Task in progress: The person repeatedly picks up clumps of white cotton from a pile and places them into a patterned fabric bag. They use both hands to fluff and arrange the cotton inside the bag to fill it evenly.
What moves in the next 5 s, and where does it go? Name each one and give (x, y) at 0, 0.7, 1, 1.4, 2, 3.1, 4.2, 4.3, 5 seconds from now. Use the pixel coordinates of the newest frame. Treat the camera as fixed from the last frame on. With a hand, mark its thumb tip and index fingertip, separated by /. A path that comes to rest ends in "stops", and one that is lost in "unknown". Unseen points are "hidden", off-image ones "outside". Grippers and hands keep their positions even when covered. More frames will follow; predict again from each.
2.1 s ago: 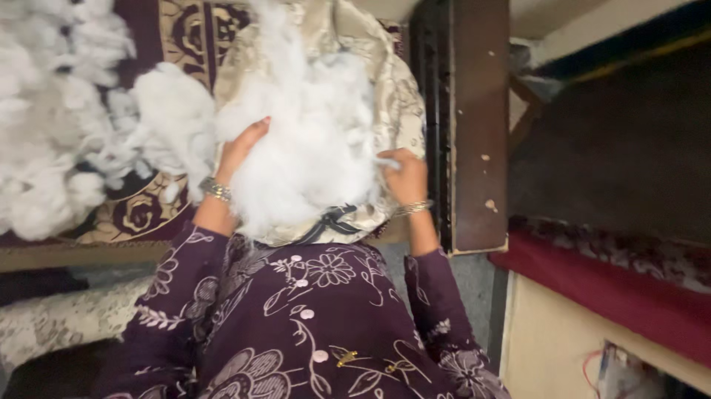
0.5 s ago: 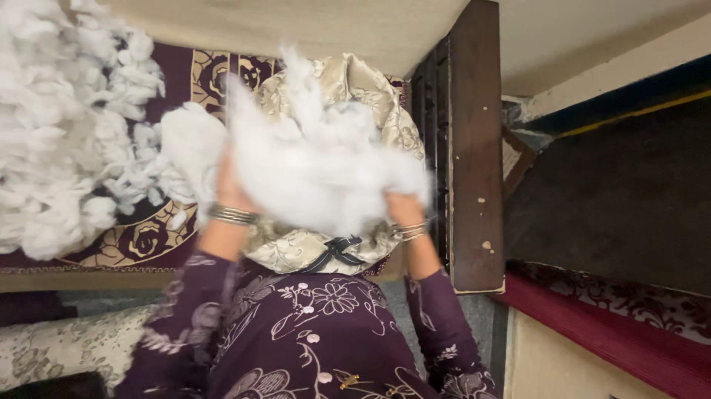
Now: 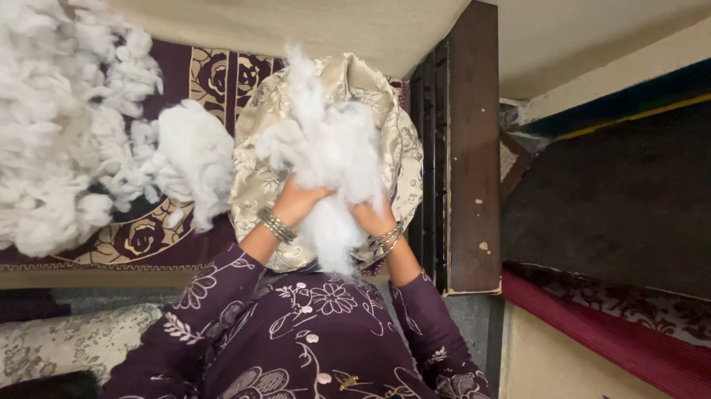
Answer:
cream floral fabric bag: (327, 163) (327, 163) (327, 163) (327, 163) (321, 164) (338, 100) (329, 150) (326, 153) (320, 139)
wispy white cotton clump: (333, 183) (327, 187) (333, 175) (379, 155) (330, 152) hidden hidden hidden hidden
left hand: (335, 188)/(332, 171) (292, 182)/(292, 171) (323, 178)/(329, 178) (272, 179)/(259, 161) (242, 195)/(252, 172) (306, 102)/(319, 104) (264, 178)/(276, 177) (264, 185)/(277, 186) (253, 206)/(246, 184)
right hand: (350, 200)/(349, 183) (391, 167)/(402, 148) (326, 220)/(327, 191) (370, 161)/(392, 127) (326, 182)/(342, 151) (292, 147)/(295, 139) (281, 178)/(290, 163) (272, 176)/(278, 167) (316, 182)/(327, 149)

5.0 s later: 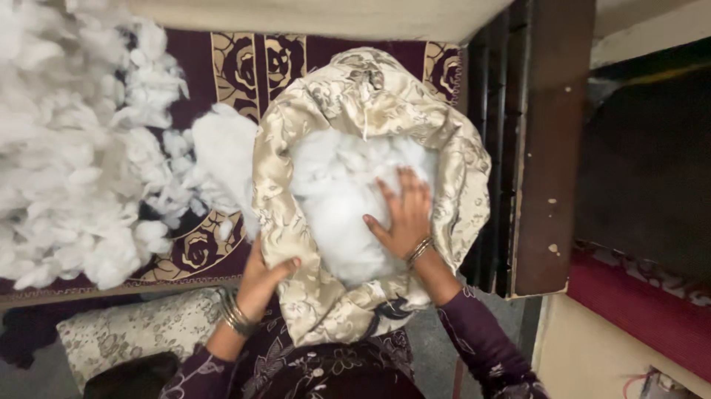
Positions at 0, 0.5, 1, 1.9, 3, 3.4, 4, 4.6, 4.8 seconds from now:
cream floral fabric bag: (367, 197) (394, 218) (400, 244) (421, 248) (409, 238) (399, 228) (390, 260) stops
left hand: (296, 262)/(286, 229) (331, 313)/(343, 290) (342, 332)/(353, 309) (366, 358)/(370, 340) (334, 276)/(316, 240) (322, 247)/(301, 201) (281, 251)/(281, 239) (219, 250)/(216, 244) (219, 213)/(201, 199)
right hand: (362, 220)/(373, 183) (365, 297)/(348, 288) (403, 318)/(395, 313) (404, 323)/(390, 322) (426, 248)/(427, 228) (343, 171)/(345, 136) (401, 234)/(398, 212) (271, 211)/(302, 175) (289, 179)/(332, 170)

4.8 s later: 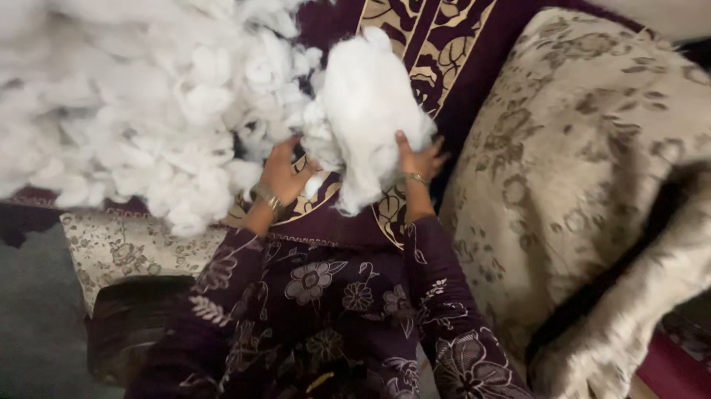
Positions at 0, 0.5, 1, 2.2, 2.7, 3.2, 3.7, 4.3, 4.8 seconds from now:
large white cotton clump: (372, 111) (343, 80) (427, 191) (678, 274) (414, 196) (304, 176) (537, 226) (681, 280) (668, 299)
left hand: (318, 164)/(295, 139) (341, 113)/(334, 103) (414, 230)/(411, 202) (564, 181)/(565, 144) (333, 171)/(336, 149) (337, 178)/(337, 159) (492, 187)/(486, 150) (569, 281)/(599, 249) (516, 284)/(550, 247)
right hand: (395, 138)/(444, 141) (373, 119)/(369, 115) (445, 220)/(433, 205) outside (573, 239)/(617, 207) (538, 243)/(553, 218) (625, 289)/(612, 257) outside outside

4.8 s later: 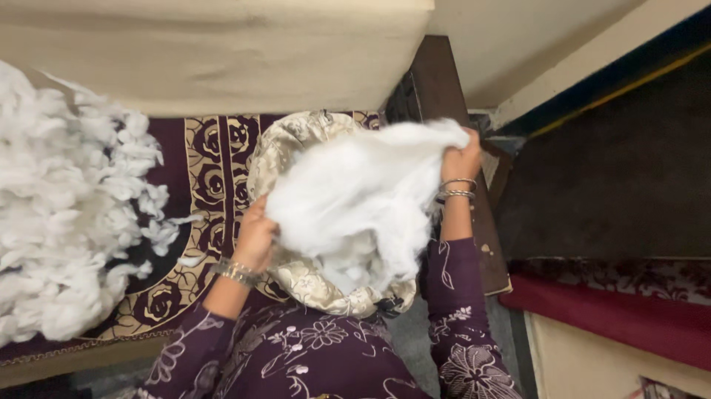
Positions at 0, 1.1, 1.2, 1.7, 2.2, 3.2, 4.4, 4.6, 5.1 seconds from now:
large white cotton clump: (355, 194) (377, 182) (371, 175) (344, 187) (330, 179) (339, 196) (341, 185) (341, 182) (328, 176)
left hand: (279, 224)/(286, 196) (303, 207)/(302, 163) (333, 210)/(335, 158) (292, 163)/(297, 157) (315, 173)/(316, 192) (306, 208)/(302, 192) (293, 195)/(298, 208) (284, 191)/(274, 183) (292, 190)/(288, 168)
right hand: (445, 146)/(452, 126) (456, 174)/(451, 162) (442, 182)/(431, 173) (448, 183)/(461, 168) (358, 197)/(363, 195) (402, 165)/(404, 164) (416, 175)/(411, 169) (407, 179)/(408, 172) (344, 232)/(352, 209)

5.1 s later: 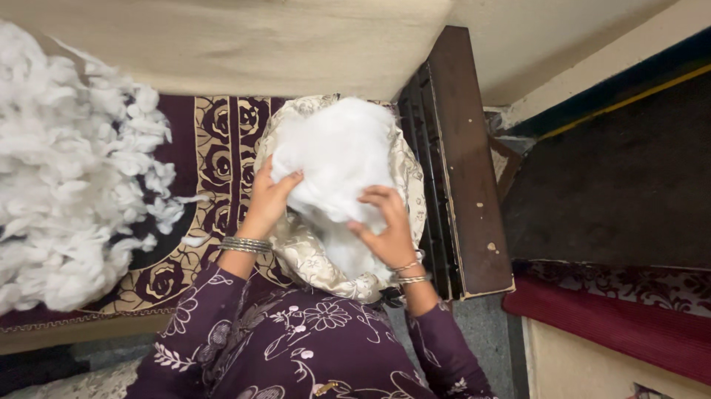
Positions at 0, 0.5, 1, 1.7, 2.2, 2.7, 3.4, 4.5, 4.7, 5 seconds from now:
large white cotton clump: (337, 162) (351, 165) (345, 170) (347, 163) (347, 174) (341, 160) (345, 173) (359, 180) (364, 178) (353, 176)
left hand: (300, 176)/(296, 153) (317, 214)/(323, 179) (302, 180)/(301, 176) (327, 198)/(327, 183) (325, 203)/(313, 176) (341, 218)/(325, 190) (331, 200)/(328, 200) (251, 179)/(245, 173) (297, 180)/(297, 165) (343, 189)/(330, 205)
right hand: (351, 219)/(360, 196) (408, 180)/(414, 169) (428, 173)/(423, 172) (341, 209)/(350, 201) (395, 170)/(398, 175) (360, 192)/(371, 156) (381, 176)/(379, 175) (401, 186)/(409, 175) (406, 192)/(401, 178) (384, 200)/(390, 179)

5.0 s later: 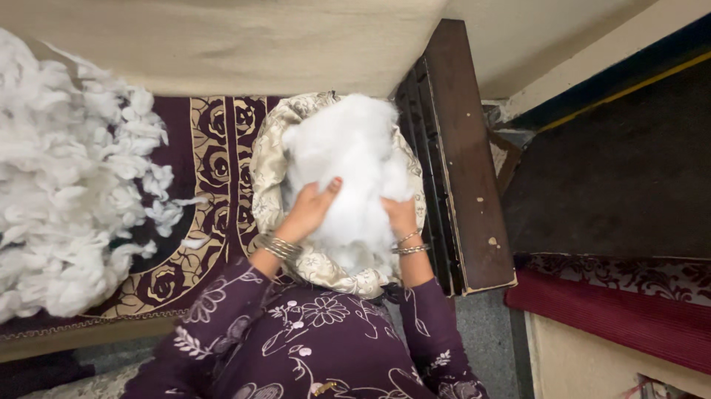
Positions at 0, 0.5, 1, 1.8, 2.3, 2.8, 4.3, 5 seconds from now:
large white cotton clump: (348, 172) (354, 168) (347, 172) (347, 186) (343, 180) (334, 163) (292, 181) (341, 208)
left hand: (338, 186)/(325, 202) (325, 190)/(321, 175) (317, 190)/(319, 182) (304, 224)/(311, 204) (337, 219)/(337, 192) (319, 221)/(317, 211) (193, 171)/(216, 157) (313, 240)/(314, 222)
right hand: (379, 194)/(385, 173) (397, 186)/(393, 172) (391, 182)/(393, 166) (413, 183)/(418, 168) (370, 191)/(371, 176) (346, 214)/(355, 179) (419, 187)/(415, 176) (380, 198)/(370, 200)

